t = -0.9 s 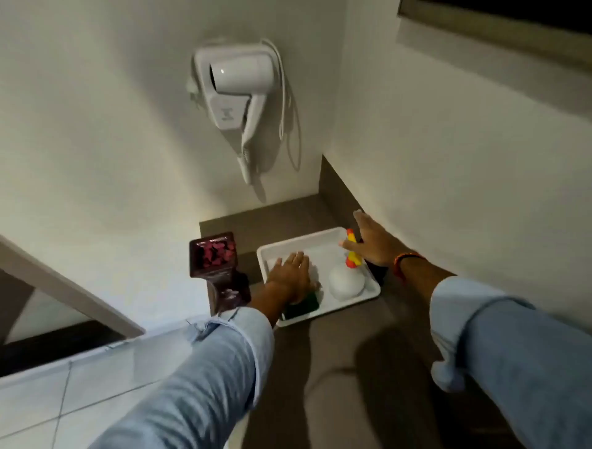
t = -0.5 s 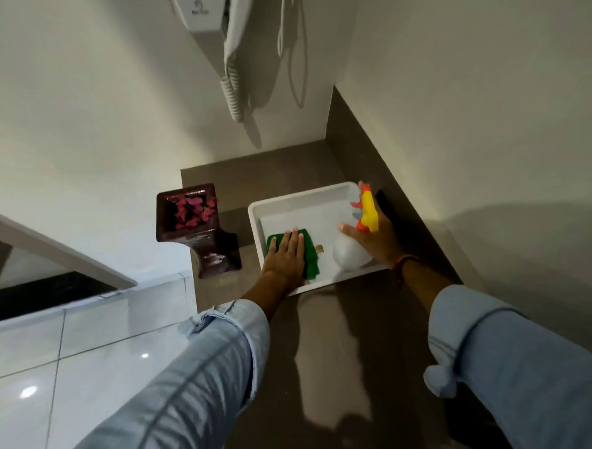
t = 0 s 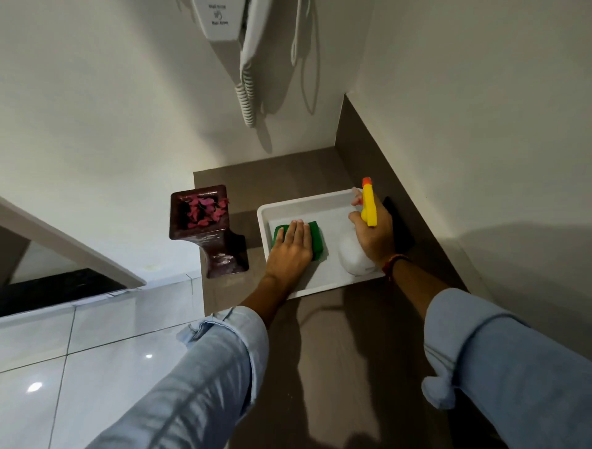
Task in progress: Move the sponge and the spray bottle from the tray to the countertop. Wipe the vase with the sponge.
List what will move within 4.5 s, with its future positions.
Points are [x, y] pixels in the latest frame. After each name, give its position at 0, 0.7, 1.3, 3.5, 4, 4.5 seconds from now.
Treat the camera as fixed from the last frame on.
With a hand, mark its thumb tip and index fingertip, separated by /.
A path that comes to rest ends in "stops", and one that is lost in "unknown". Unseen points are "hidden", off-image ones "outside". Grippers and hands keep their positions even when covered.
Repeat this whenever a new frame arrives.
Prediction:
green sponge: [300, 240] [174, 344] [204, 313] [200, 268] [209, 253] [198, 267]
white spray bottle with yellow trigger: [361, 240] [257, 383] [320, 285] [361, 247] stops
left hand: [303, 248]/[303, 222] [185, 345]/[172, 307] [215, 327]/[200, 284] [210, 270]/[200, 266] [233, 256]/[199, 249] [224, 282]/[182, 265]
right hand: [354, 213]/[362, 189] [224, 352]/[229, 370] [302, 254]/[305, 245] [221, 228]/[222, 183] stops

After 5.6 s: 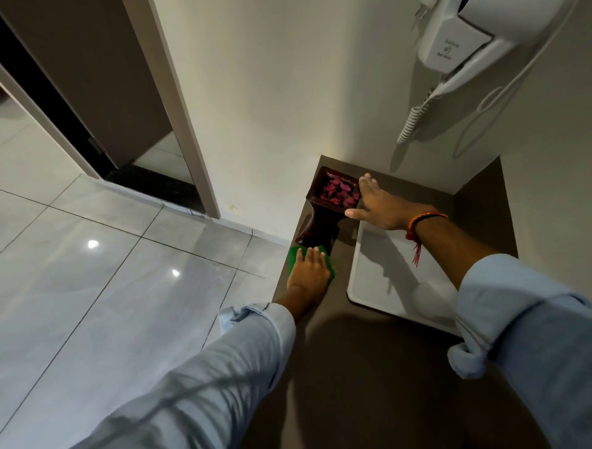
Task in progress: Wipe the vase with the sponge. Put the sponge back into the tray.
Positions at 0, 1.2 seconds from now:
green sponge: [310, 260] [383, 281]
left hand: [320, 275]/[320, 250] [375, 264]/[374, 258]
right hand: [346, 213]/[362, 178] [390, 280]/[402, 263]

